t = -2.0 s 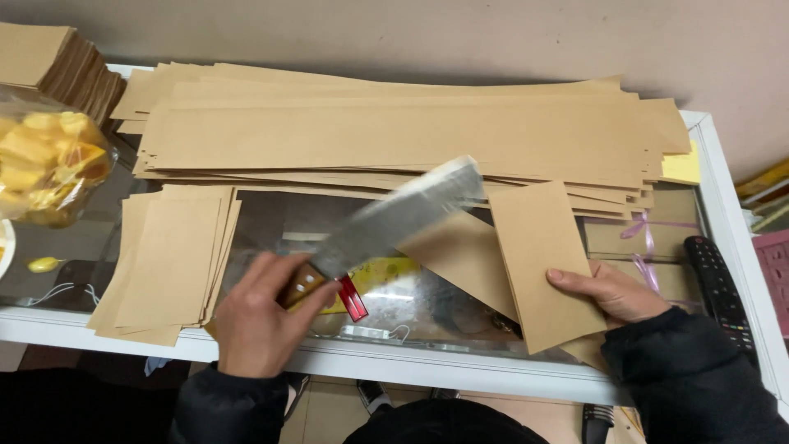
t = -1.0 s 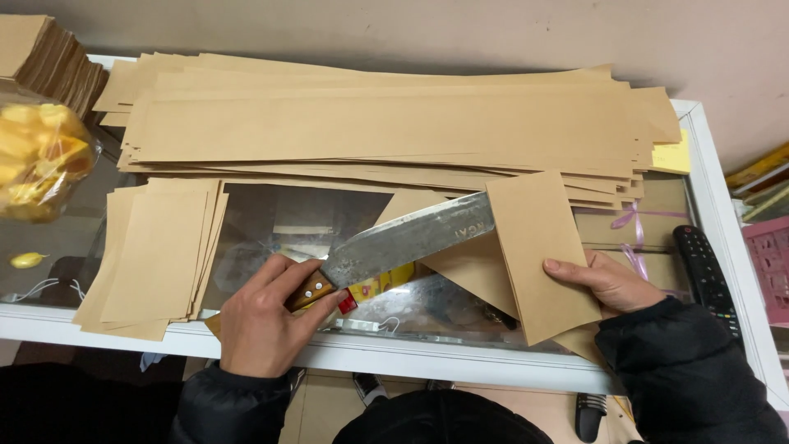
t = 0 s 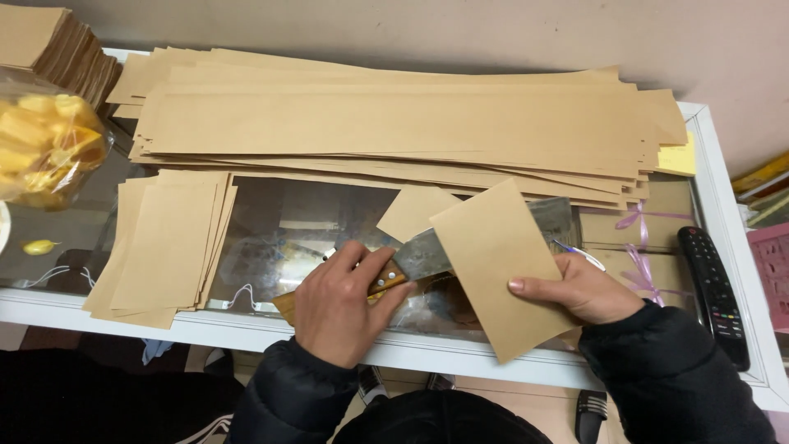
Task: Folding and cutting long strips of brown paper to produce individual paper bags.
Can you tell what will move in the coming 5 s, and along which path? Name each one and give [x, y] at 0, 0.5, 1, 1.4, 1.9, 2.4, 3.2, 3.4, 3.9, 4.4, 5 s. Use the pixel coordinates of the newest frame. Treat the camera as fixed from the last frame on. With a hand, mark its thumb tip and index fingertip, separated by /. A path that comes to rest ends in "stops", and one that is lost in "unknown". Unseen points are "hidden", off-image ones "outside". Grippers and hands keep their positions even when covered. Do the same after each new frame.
cleaver with wooden handle: [425, 255] [418, 263] [395, 269] [432, 261] [390, 266] [429, 260] [438, 259] [430, 260] [397, 263] [431, 260] [315, 223]
folded brown paper: [505, 269] [513, 278] [530, 275] [505, 287] [529, 281] [503, 288] [499, 297] [503, 298] [514, 295] [499, 309] [513, 275]
left hand: [413, 287]/[391, 256] [404, 292]/[382, 262] [378, 305]/[354, 266] [412, 294]/[389, 263] [369, 304]/[348, 265] [413, 294]/[389, 259] [420, 292]/[402, 258] [409, 299]/[390, 256] [381, 300]/[358, 261] [408, 295]/[392, 258] [315, 262]/[286, 231]
right hand: [514, 286]/[506, 291] [522, 294]/[508, 294] [538, 291]/[526, 283] [514, 304]/[502, 303] [538, 296]/[525, 292] [514, 304]/[502, 303] [510, 311]/[498, 311] [514, 313]/[503, 313] [525, 309]/[512, 304] [509, 322]/[493, 317] [517, 292]/[509, 295]

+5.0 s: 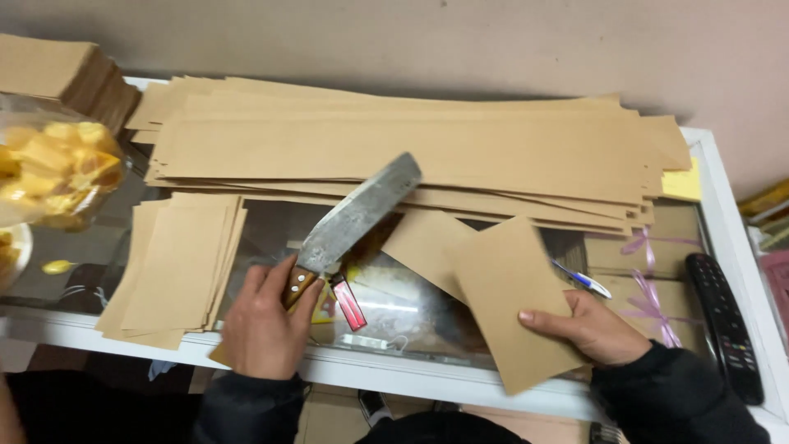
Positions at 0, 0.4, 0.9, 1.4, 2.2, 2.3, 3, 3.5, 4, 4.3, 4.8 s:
folded brown paper: [518, 302] [486, 276] [325, 227] [215, 260] [215, 253] stops
brown paper strip: [444, 255] [444, 255] [444, 255] [486, 288] [483, 293] [480, 290] [384, 254] [354, 242] [417, 277] [456, 278] [461, 277]
left hand: [321, 286]/[294, 255] [351, 292]/[327, 250] [287, 282]/[269, 248] [228, 283]/[204, 257] [321, 306]/[319, 295] [369, 319]/[364, 294] [372, 252]/[378, 240] [289, 247]/[292, 228] [374, 289]/[373, 238] [460, 330]/[475, 280] [495, 346]/[475, 287]
right hand: [523, 318]/[515, 321] [487, 290]/[472, 282] [435, 294]/[413, 284] [479, 276]/[493, 242] [499, 268]/[511, 275] [500, 265]/[512, 279] [456, 311]/[449, 263] [492, 280]/[480, 280] [515, 304]/[512, 304] [511, 298]/[508, 310] [503, 299]/[504, 309]

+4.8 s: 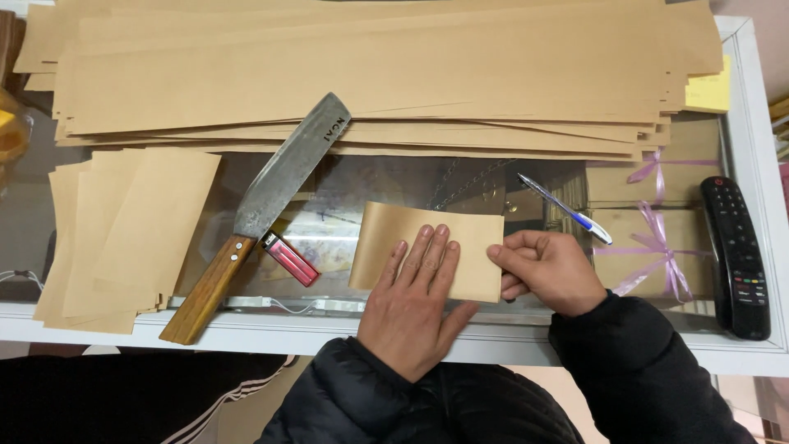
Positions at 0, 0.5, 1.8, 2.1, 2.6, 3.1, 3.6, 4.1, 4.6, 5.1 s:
brown paper strip: [429, 252] [430, 253] [428, 253] [429, 253] [429, 255] [429, 256] [433, 256] [458, 263] [456, 255] [455, 256]
left hand: [480, 305]/[457, 241] [378, 277]/[376, 229] [377, 275]/[379, 229] [379, 276]/[380, 229] [379, 275]/[380, 230] [378, 275]/[380, 231] [385, 276]/[386, 234] [423, 284]/[414, 239] [421, 282]/[413, 236] [343, 284]/[334, 274]
right hand: [490, 248]/[491, 257] [494, 252]/[501, 260] [493, 254]/[504, 259] [496, 255]/[504, 261] [496, 256]/[505, 263] [497, 256]/[504, 261] [502, 257]/[504, 263] [534, 264]/[540, 269] [418, 274]/[417, 240] [411, 286]/[409, 247]

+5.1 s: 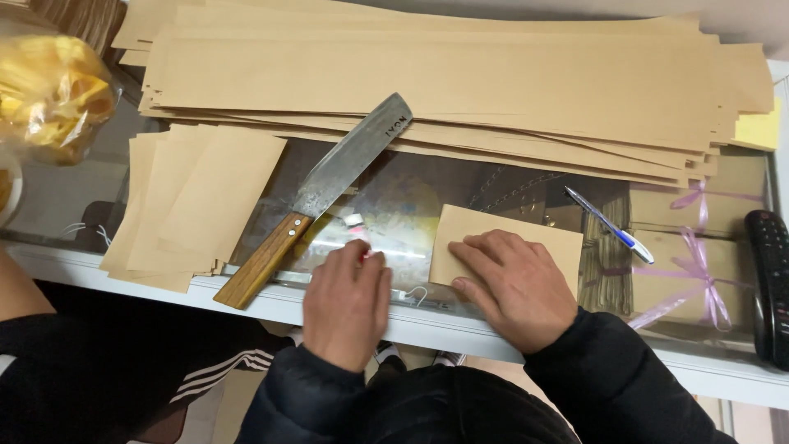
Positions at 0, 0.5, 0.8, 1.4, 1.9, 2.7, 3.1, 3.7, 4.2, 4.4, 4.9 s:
brown paper strip: [505, 254] [506, 254] [505, 255] [505, 256] [505, 257] [508, 262] [500, 258] [500, 260] [508, 256] [510, 270] [529, 254]
red lighter: [360, 241] [392, 237] [395, 237] [435, 222] [438, 179] [423, 285] [391, 268] [408, 276] stops
left hand: [389, 273]/[380, 262] [392, 256]/[384, 226] [390, 257]/[385, 229] [437, 237]/[439, 224] [443, 196]/[439, 184] [423, 291]/[428, 278] [388, 272]/[374, 225] [449, 267]/[422, 208] [464, 248]/[466, 239] [442, 239]/[445, 242] [337, 225]/[308, 191]
right hand: [457, 280]/[454, 245] [449, 285]/[451, 253] [450, 287]/[451, 253] [448, 287]/[446, 252] [448, 287]/[447, 253] [453, 287]/[451, 252] [516, 272]/[541, 213] [534, 264]/[538, 252] [544, 267]/[542, 270] [529, 291]/[511, 276] [539, 260]/[529, 272]

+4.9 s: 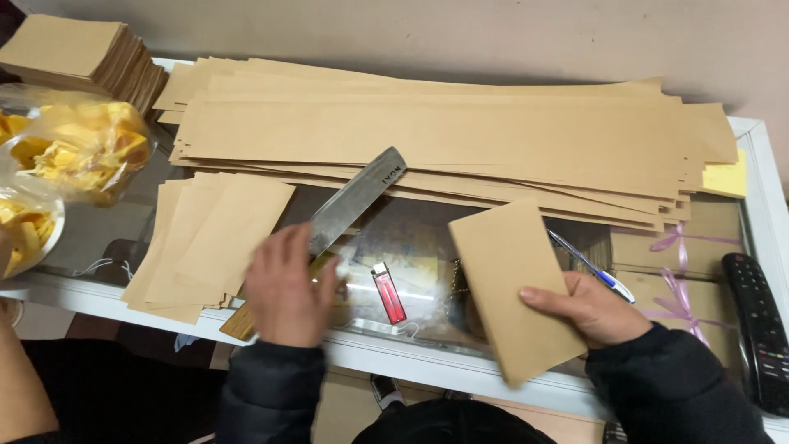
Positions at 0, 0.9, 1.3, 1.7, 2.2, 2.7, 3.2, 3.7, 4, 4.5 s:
cleaver with wooden handle: [316, 239] [378, 276] [379, 277] [423, 268] [428, 265] [399, 273] [342, 269] [334, 272] stops
brown paper strip: [517, 290] [569, 272] [561, 276] [517, 287] [506, 297] [545, 271] [517, 284] [470, 309] [479, 319] [500, 315]
left hand: [336, 260]/[311, 229] [362, 308]/[343, 273] [365, 309]/[345, 274] [403, 302]/[389, 268] [411, 298]/[397, 262] [385, 304]/[369, 274] [340, 297]/[315, 277] [417, 260]/[419, 263] [436, 266]/[437, 268] [378, 280]/[372, 256]
right hand: [525, 295]/[517, 307] [574, 273]/[557, 278] [564, 278]/[552, 283] [510, 298]/[521, 306] [498, 309]/[509, 315] [547, 280]/[536, 277] [520, 293]/[511, 294] [478, 322]/[466, 321] [467, 315]/[478, 323] [488, 307]/[500, 316]

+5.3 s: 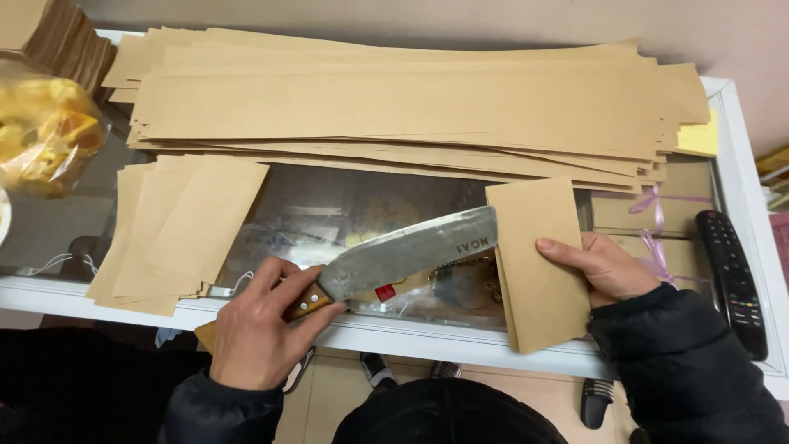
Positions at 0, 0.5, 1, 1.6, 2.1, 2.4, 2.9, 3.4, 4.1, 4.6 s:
cleaver with wooden handle: [353, 274] [359, 273] [422, 251] [386, 264] [427, 260] [426, 262] [389, 269] [424, 264] [407, 272] [409, 270]
brown paper strip: [539, 265] [535, 265] [494, 284] [528, 282] [503, 289] [501, 294] [517, 286] [496, 300] [502, 302] [486, 313]
left hand: [341, 310]/[320, 269] [347, 308]/[327, 268] [412, 284]/[395, 248] [374, 298]/[357, 254] [423, 291]/[399, 252] [421, 291]/[397, 253] [381, 301]/[363, 257] [419, 291]/[397, 259] [403, 303]/[385, 266] [403, 298]/[382, 262]
right hand: [543, 246]/[531, 255] [539, 248]/[526, 255] [482, 273]/[495, 282] [529, 269]/[522, 278] [503, 275]/[499, 289] [501, 281]/[497, 295] [516, 272]/[512, 285] [495, 284]/[491, 299] [503, 286]/[499, 300] [485, 297]/[477, 307]

